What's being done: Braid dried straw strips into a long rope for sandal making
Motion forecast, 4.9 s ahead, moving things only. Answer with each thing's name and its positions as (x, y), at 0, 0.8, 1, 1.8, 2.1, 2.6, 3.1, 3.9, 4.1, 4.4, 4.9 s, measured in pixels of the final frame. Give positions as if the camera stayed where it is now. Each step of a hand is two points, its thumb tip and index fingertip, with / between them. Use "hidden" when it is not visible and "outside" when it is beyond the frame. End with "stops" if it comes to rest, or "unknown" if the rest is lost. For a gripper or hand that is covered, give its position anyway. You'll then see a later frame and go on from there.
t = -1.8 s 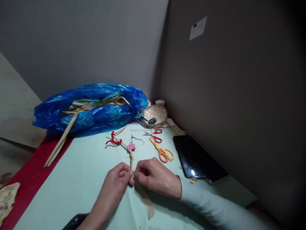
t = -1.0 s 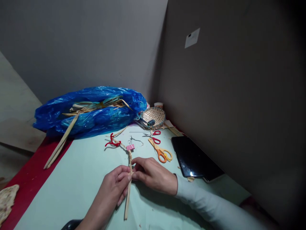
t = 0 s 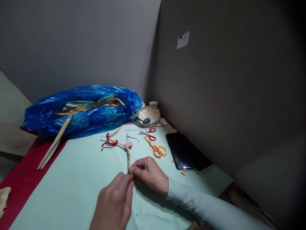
left hand: (132, 182)/(136, 184) (138, 165)/(135, 174) (137, 168)/(133, 178) (134, 171)/(134, 176) (134, 173)/(133, 171) (127, 174)/(126, 182) (132, 182)/(133, 188) (135, 172)/(129, 189) (133, 171)/(135, 180) (135, 175)/(136, 176) (133, 176)/(132, 173)
right hand: (133, 170)/(130, 178) (131, 171)/(127, 176) (136, 172)/(135, 178) (129, 174)/(129, 170) (125, 181)/(127, 175) (132, 173)/(132, 177) (129, 176)/(131, 178) (136, 180)/(138, 183) (133, 201)/(129, 192) (130, 182)/(130, 177) (129, 176)/(129, 182)

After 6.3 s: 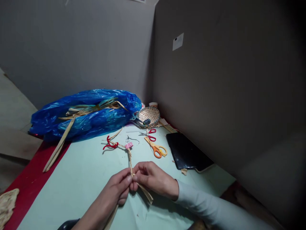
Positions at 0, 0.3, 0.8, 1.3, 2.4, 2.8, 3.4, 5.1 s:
left hand: (137, 173)/(136, 176) (134, 172)/(131, 180) (134, 172)/(128, 182) (134, 176)/(132, 176) unknown
right hand: (129, 178)/(131, 180) (134, 180)/(134, 183) (138, 174)/(138, 179) (135, 184)/(133, 176) (131, 179)/(129, 192) (130, 179)/(133, 191) (138, 181)/(138, 192) (131, 188)/(134, 186)

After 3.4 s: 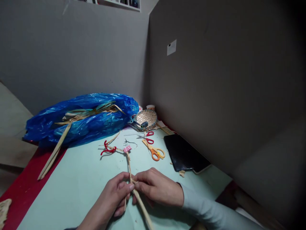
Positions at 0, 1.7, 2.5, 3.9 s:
left hand: (137, 180)/(134, 181) (136, 190)/(128, 196) unknown
right hand: (136, 185)/(135, 196) (129, 193)/(131, 190) (127, 190)/(130, 192) (133, 207)/(128, 200)

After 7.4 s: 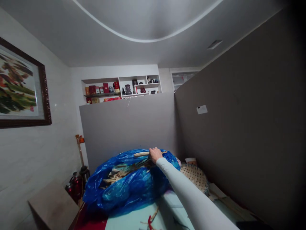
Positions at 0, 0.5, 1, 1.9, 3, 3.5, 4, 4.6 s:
wide dried straw strip: (148, 153) (151, 155) outside hidden hidden outside hidden hidden
narrow dried straw strip: hidden hidden hidden hidden hidden (278, 224) (209, 205) (224, 221)
right hand: (148, 154)/(149, 150) (154, 159)/(153, 155) outside outside outside (258, 189)/(256, 191) (216, 211)/(203, 192) outside

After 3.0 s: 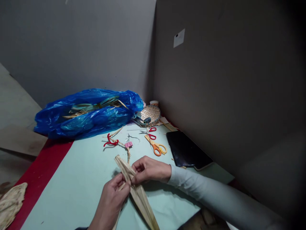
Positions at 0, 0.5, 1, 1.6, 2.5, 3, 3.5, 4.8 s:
braided straw rope: (129, 158) (128, 163) (128, 164) (129, 165) (130, 163) (131, 162) (132, 162) (130, 164)
wide dried straw strip: (136, 190) (129, 186) (147, 168) (173, 143) (149, 185) (166, 197) (139, 178) (131, 183)
narrow dried straw strip: hidden (185, 124) (153, 125) stops
left hand: (135, 180)/(136, 177) (135, 177)/(131, 185) unknown
right hand: (131, 185)/(135, 179) (184, 106)/(182, 109) (155, 127)/(151, 117) (169, 141)/(162, 140) (142, 180)/(143, 188) (132, 181)/(137, 187) (143, 180)/(136, 180) (134, 179)/(139, 192)

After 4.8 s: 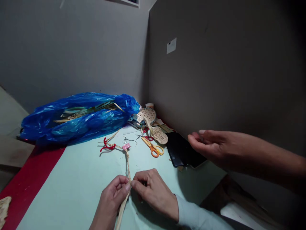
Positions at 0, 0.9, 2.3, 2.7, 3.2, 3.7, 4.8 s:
wide dried straw strip: (130, 187) (130, 189) (168, 215) (158, 213) (144, 211) (131, 210) (128, 198)
left hand: (133, 183)/(130, 187) (134, 188)/(131, 194) (142, 181)/(140, 186) (138, 183)/(136, 193) (139, 186)/(137, 195) (135, 183)/(137, 184) (131, 183)/(126, 174)
right hand: (133, 182)/(138, 195) (131, 184)/(132, 191) (139, 184)/(135, 186) (140, 185)/(138, 184) (141, 188)/(140, 189) (134, 212)/(128, 202) (131, 186)/(129, 196)

